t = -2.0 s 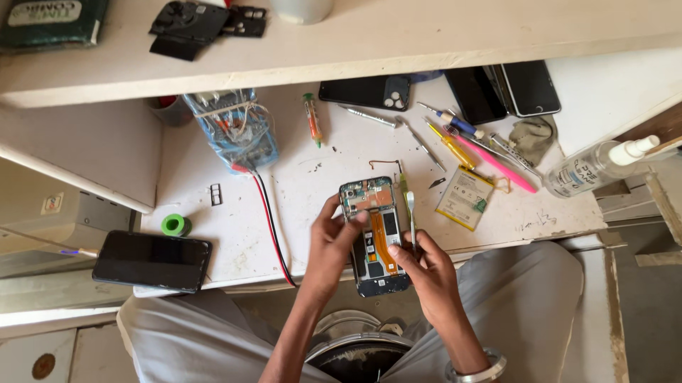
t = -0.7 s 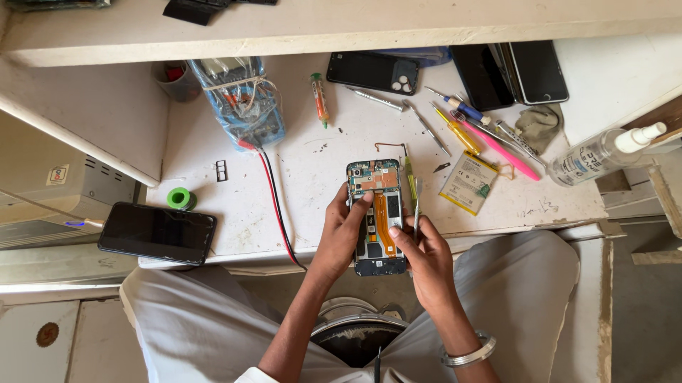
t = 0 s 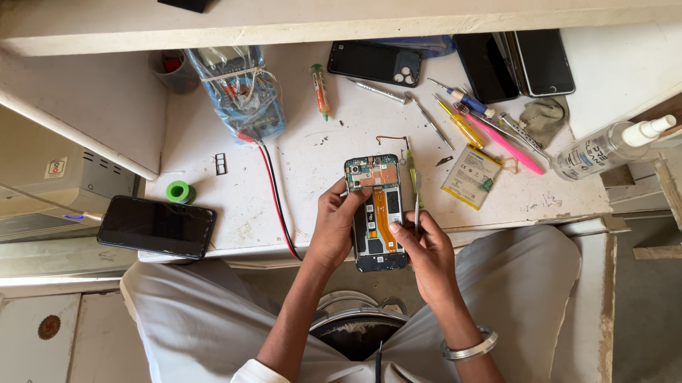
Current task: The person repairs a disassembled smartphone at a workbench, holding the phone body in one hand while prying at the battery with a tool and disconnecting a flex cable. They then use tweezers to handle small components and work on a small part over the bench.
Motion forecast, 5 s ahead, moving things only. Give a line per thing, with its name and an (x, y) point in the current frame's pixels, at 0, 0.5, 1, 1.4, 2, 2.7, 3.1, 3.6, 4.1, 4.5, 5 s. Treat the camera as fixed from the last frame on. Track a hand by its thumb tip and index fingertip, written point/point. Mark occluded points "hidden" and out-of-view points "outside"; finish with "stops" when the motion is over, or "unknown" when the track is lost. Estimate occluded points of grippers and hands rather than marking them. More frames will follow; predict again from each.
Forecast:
left hand: (367, 188)/(375, 180) (368, 187)/(378, 184) (369, 187)/(377, 183) (370, 187)/(379, 181) (371, 187)/(379, 183) (373, 187)/(379, 185) (367, 189)/(378, 185) (373, 203)/(376, 185) (376, 197)/(378, 183) (371, 190)/(377, 182) (368, 188)/(376, 183)

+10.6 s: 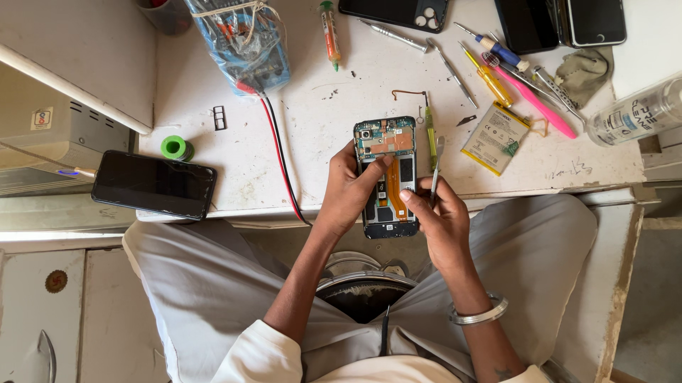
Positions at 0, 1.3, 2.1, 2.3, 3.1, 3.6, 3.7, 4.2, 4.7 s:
opened smartphone body: (387, 177) (391, 181) (393, 182) (393, 181) (394, 182) (398, 179) (398, 179) (395, 178) (345, 164)
metal pry tool: (436, 172) (426, 136) (432, 138) (431, 137) (432, 139) (440, 144) (440, 143) (440, 143) (400, 123)
left hand: (388, 157)/(388, 149) (388, 162)/(393, 151) (393, 168)/(397, 157) (394, 167)/(397, 158) (394, 166)/(396, 156) (383, 156)/(399, 143) (383, 155)/(397, 142) (387, 153)/(398, 142) (322, 140)/(335, 124)
right hand: (407, 193)/(411, 192) (403, 165)/(409, 159) (407, 164)/(414, 165) (408, 163)/(415, 164) (408, 161)/(413, 161) (417, 160)/(425, 164) (416, 159)/(424, 165) (413, 156)/(419, 163) (407, 143)/(407, 113)

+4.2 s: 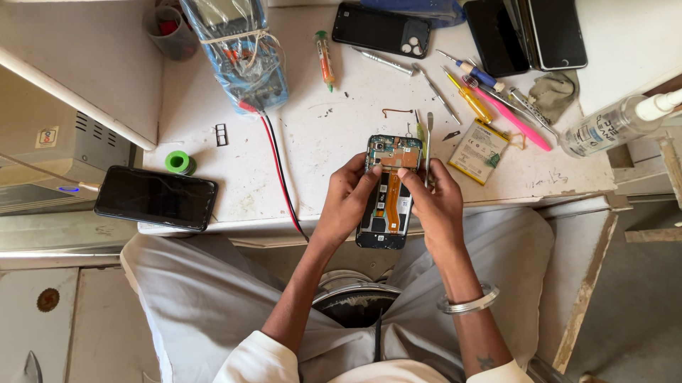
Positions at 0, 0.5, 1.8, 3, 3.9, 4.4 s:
opened smartphone body: (388, 191) (340, 179) (356, 179) (359, 188) stops
metal pry tool: (428, 156) (391, 140) (386, 119) stops
left hand: (379, 168)/(389, 158) (318, 156)/(329, 142) (342, 155)/(348, 145) (342, 165)/(353, 153) stops
right hand: (404, 170)/(410, 177) (397, 159)/(396, 131) (453, 152)/(458, 153) (415, 186)/(420, 169) (424, 171)/(426, 159) (407, 119)/(403, 107)

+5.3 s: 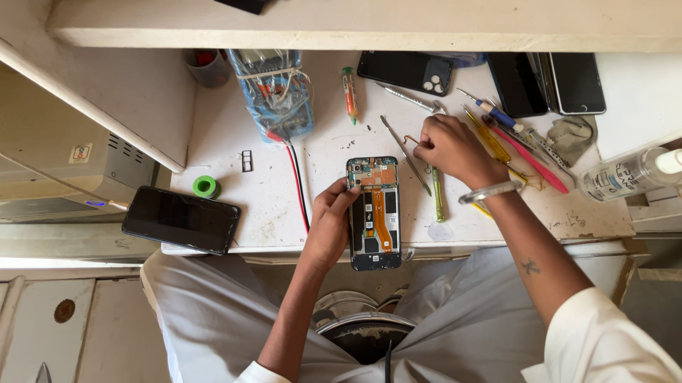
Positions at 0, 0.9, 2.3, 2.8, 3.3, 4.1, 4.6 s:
opened smartphone body: (374, 213) (375, 212) (382, 208) (385, 204) stops
small thin flex cable: (412, 139) (415, 143) hidden hidden (367, 203) stops
right hand: (417, 146)/(426, 142) (414, 134)/(423, 133) (405, 197)/(402, 187) (388, 219)/(385, 213) (382, 221)/(378, 212) (386, 215)/(381, 205) (381, 219)/(377, 210)

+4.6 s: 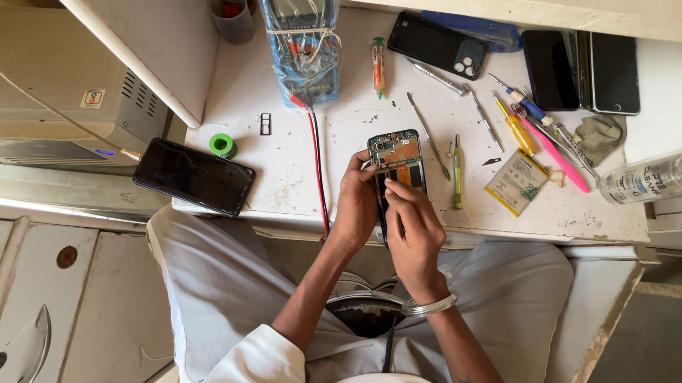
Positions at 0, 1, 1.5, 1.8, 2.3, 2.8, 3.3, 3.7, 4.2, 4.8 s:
opened smartphone body: (399, 186) (399, 188) (397, 189) (396, 192) (413, 191) (412, 191) (411, 193) (411, 195) (425, 214) (420, 210)
small thin flex cable: (386, 176) (384, 187) (384, 192) (381, 192) (397, 200) (395, 200) (391, 204) (393, 208) (397, 212) (400, 216)
left hand: (369, 169)/(379, 156) (382, 169)/(386, 157) (380, 166)/(384, 158) (377, 169)/(381, 159) (392, 176)/(392, 157) (389, 177)/(391, 160) (387, 182)/(389, 166) (389, 183)/(390, 171) (405, 197)/(407, 183) (401, 192)/(402, 183)
right hand: (392, 200)/(390, 191) (390, 204)/(388, 193) (420, 212)/(435, 189) (422, 227)/(428, 208) (447, 226)/(449, 208) (446, 226)/(449, 208) (450, 226)/(451, 207) (440, 225)/(448, 202) (415, 191)/(430, 185) (424, 196)/(448, 178)

